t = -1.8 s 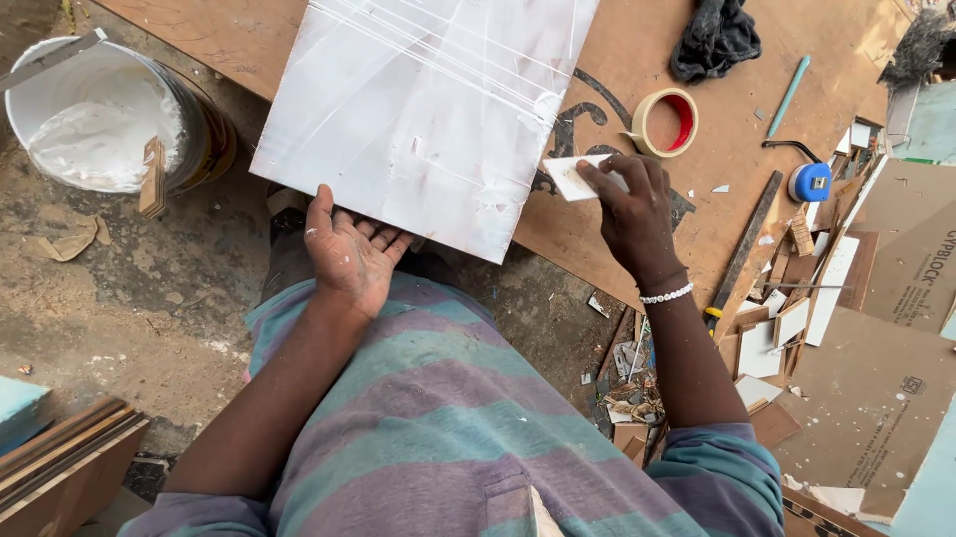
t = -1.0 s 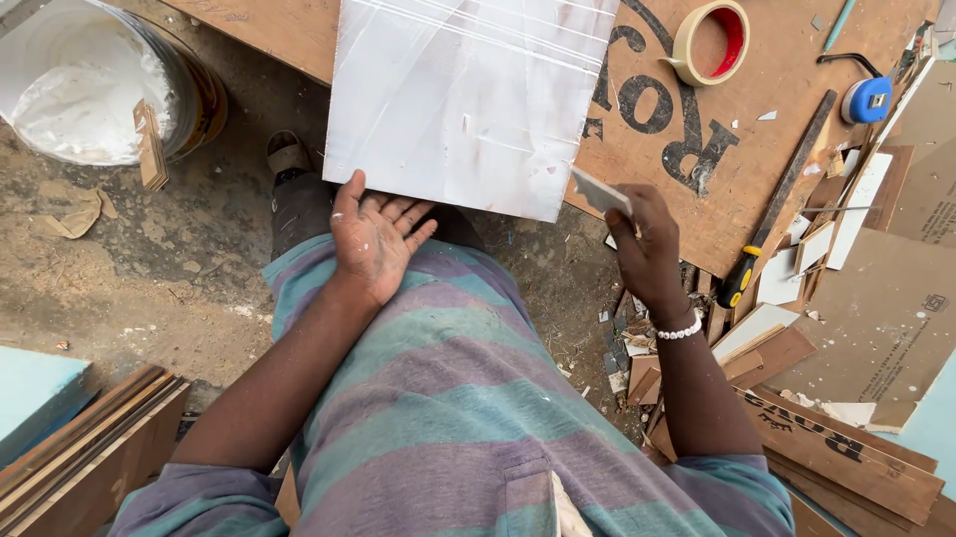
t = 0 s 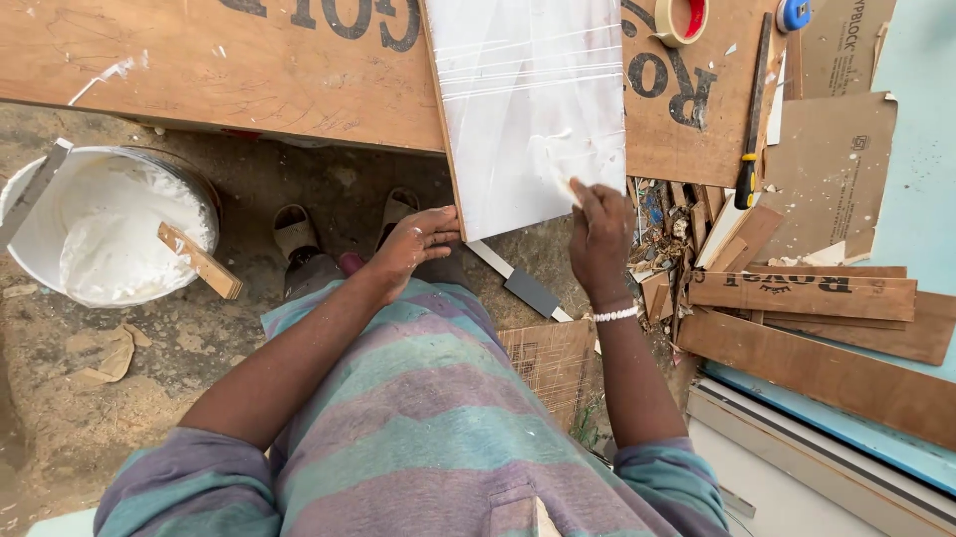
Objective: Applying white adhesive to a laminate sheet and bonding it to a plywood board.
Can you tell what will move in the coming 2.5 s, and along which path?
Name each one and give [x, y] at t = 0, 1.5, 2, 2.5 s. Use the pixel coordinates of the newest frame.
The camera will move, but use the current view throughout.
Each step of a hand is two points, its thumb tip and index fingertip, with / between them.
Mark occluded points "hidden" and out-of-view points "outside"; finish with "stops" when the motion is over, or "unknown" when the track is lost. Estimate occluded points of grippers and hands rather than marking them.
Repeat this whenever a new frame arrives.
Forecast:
glue-coated plywood board: [526, 82] outside [296, 37] [396, 17]
small white glue spreader: [565, 182] [571, 144] outside outside
left hand: [443, 209]/[458, 214] outside [153, 230]/[155, 252] [300, 223]/[302, 225]
right hand: [576, 205]/[572, 184] [580, 139]/[576, 138] outside outside

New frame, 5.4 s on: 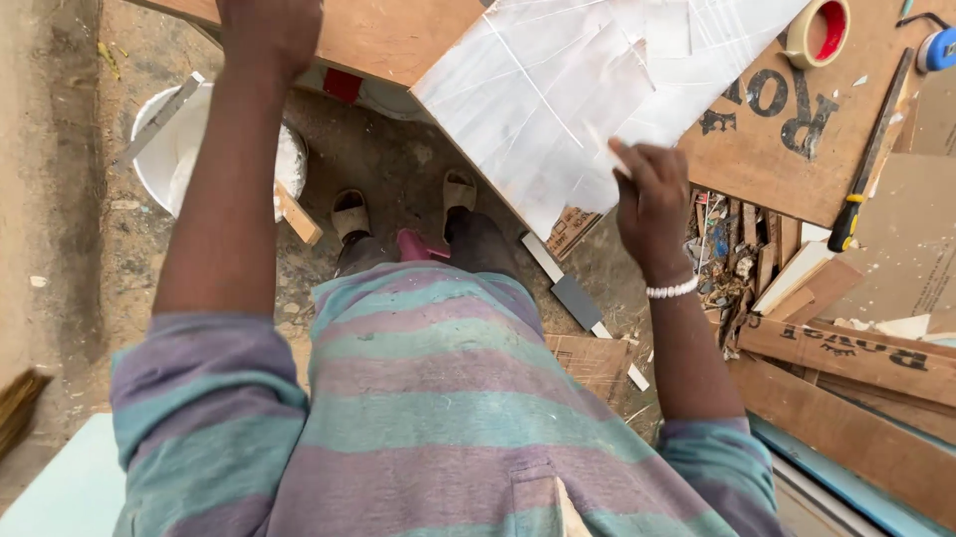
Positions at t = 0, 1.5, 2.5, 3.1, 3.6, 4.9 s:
glue-coated plywood board: [612, 72] [553, 110] [486, 134] [492, 126] [484, 124] [474, 135]
small white glue spreader: [612, 157] [449, 297] outside [644, 29] [603, 37] [262, 126]
left hand: [307, 3]/[296, 21] [337, 229]/[406, 206] [319, 292]/[374, 264] [307, 293]/[361, 262] [313, 284]/[362, 260] [326, 293]/[361, 268]
right hand: [617, 166]/[613, 142] [479, 305]/[455, 292] outside [646, 66]/[652, 36] [612, 62]/[614, 34] [301, 145]/[284, 118]

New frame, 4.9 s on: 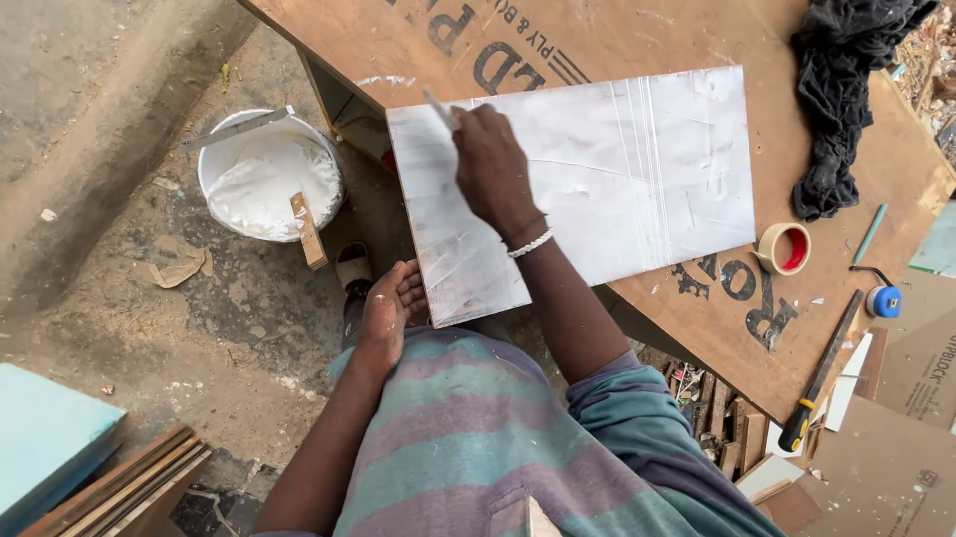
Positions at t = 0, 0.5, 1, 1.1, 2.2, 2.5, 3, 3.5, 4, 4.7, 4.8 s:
glue-coated plywood board: [575, 186] [563, 180] [559, 167] [570, 169] [583, 176] [559, 160] [583, 160] [564, 144] [580, 170] [535, 131] [545, 138]
small white glue spreader: [441, 112] [606, 61] [731, 152] [721, 163] [392, 89] [577, 96] [330, 243] [563, 159] [591, 170] [721, 145] [713, 158]
left hand: [397, 264]/[427, 263] [398, 273]/[426, 277] [400, 262]/[425, 269] [403, 259]/[425, 265] [382, 271]/[423, 276] [373, 274]/[420, 275] [361, 278]/[390, 262] [353, 287]/[397, 276] [332, 342]/[323, 330] [378, 237]/[410, 235] [377, 226]/[411, 228]
right hand: [459, 136]/[457, 114] [592, 90]/[604, 87] [722, 167]/[737, 157] [709, 169]/[718, 168] [397, 123]/[416, 98] [571, 126]/[582, 104] [372, 264]/[355, 226] [556, 186]/[570, 159] [593, 214]/[597, 188] [725, 170]/[741, 148] [715, 179]/[728, 157]

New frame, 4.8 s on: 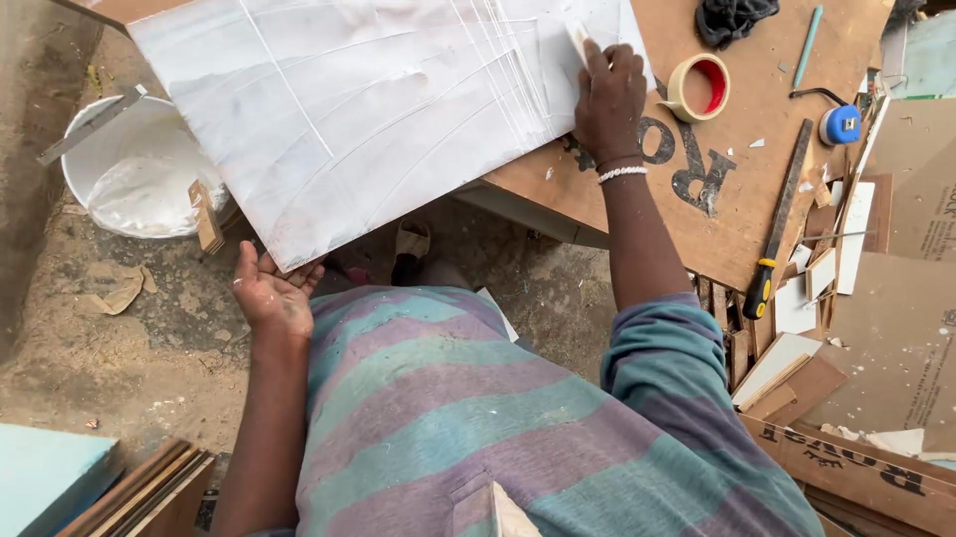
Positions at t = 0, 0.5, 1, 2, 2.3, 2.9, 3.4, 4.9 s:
glue-coated plywood board: [396, 87] [400, 49] outside [356, 3] stops
small white glue spreader: [580, 45] [545, 173] [562, 85] outside outside outside hidden hidden
left hand: [235, 245]/[285, 233] [195, 163]/[267, 173] [118, 107]/[184, 121] [276, 245]/[284, 256] [286, 253]/[291, 269] [44, 131]/[39, 138] outside [222, 518]/[231, 520]
right hand: [582, 69]/[585, 39] [551, 183]/[554, 172] [563, 99]/[572, 82] outside outside outside [141, 198]/[139, 121] [110, 398]/[112, 387]

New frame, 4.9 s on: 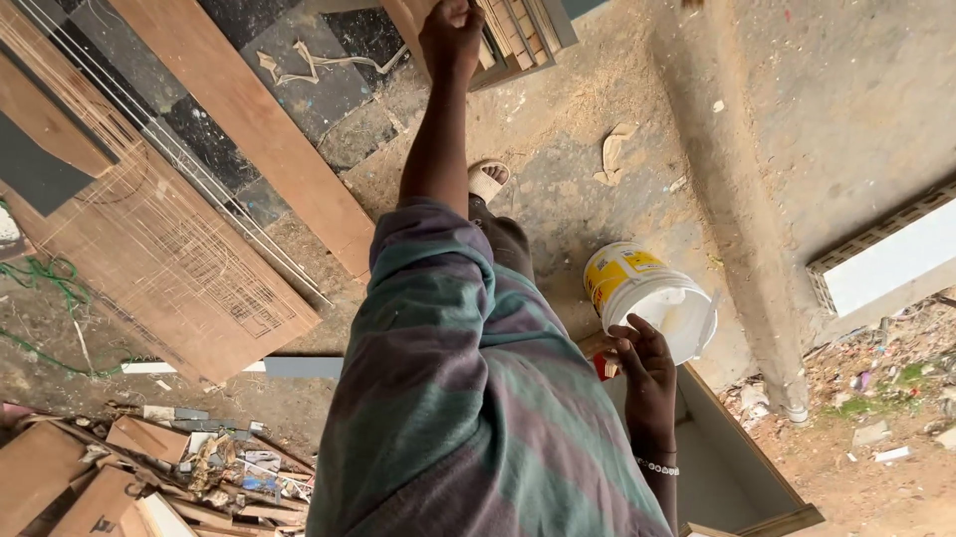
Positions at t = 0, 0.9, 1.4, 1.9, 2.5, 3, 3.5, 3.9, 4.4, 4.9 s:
pale grey laminate sheet: [475, 45] [471, 41] [449, 18] [725, 117] outside outside outside outside outside outside
left hand: [474, 9]/[463, 3] [472, 30]/[458, 37] [487, 59]/[478, 71] [866, 379]/[822, 368] outside outside outside outside [860, 505]/[916, 529] [855, 500]/[912, 526]
right hand: [623, 341]/[627, 318] [602, 334]/[604, 314] [603, 317]/[618, 288] [710, 271]/[715, 234] outside outside outside outside outside outside

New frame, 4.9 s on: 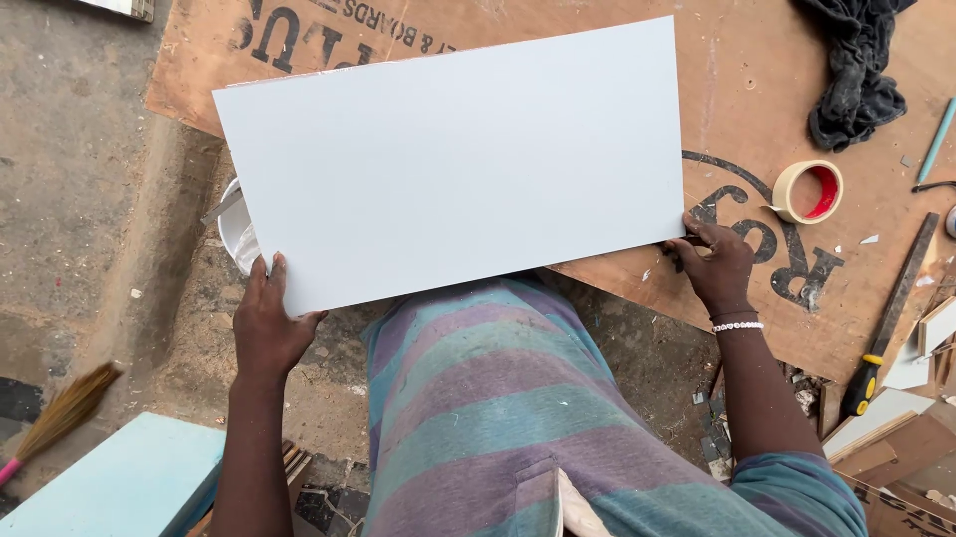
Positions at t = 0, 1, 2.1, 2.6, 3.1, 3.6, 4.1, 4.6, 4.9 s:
pale grey laminate sheet: [456, 164] [469, 159] [479, 148] [488, 130] [476, 141] [460, 134] [474, 127] [466, 138] [457, 131]
left hand: [328, 312]/[277, 252] [333, 323]/[284, 253] [305, 254]/[270, 238] [259, 151]/[244, 159] [270, 159]/[237, 157] [311, 249]/[272, 225] [318, 244]/[283, 221] [301, 250]/[249, 223] [348, 62]/[315, 6]
right hand: [670, 240]/[688, 218] [683, 209]/[686, 206] [689, 197]/[691, 194] [693, 180]/[696, 170] [690, 188]/[701, 165] [326, 242]/[321, 169] [604, 95]/[660, 62] [329, 106]/[347, 33] [495, 202]/[491, 139]

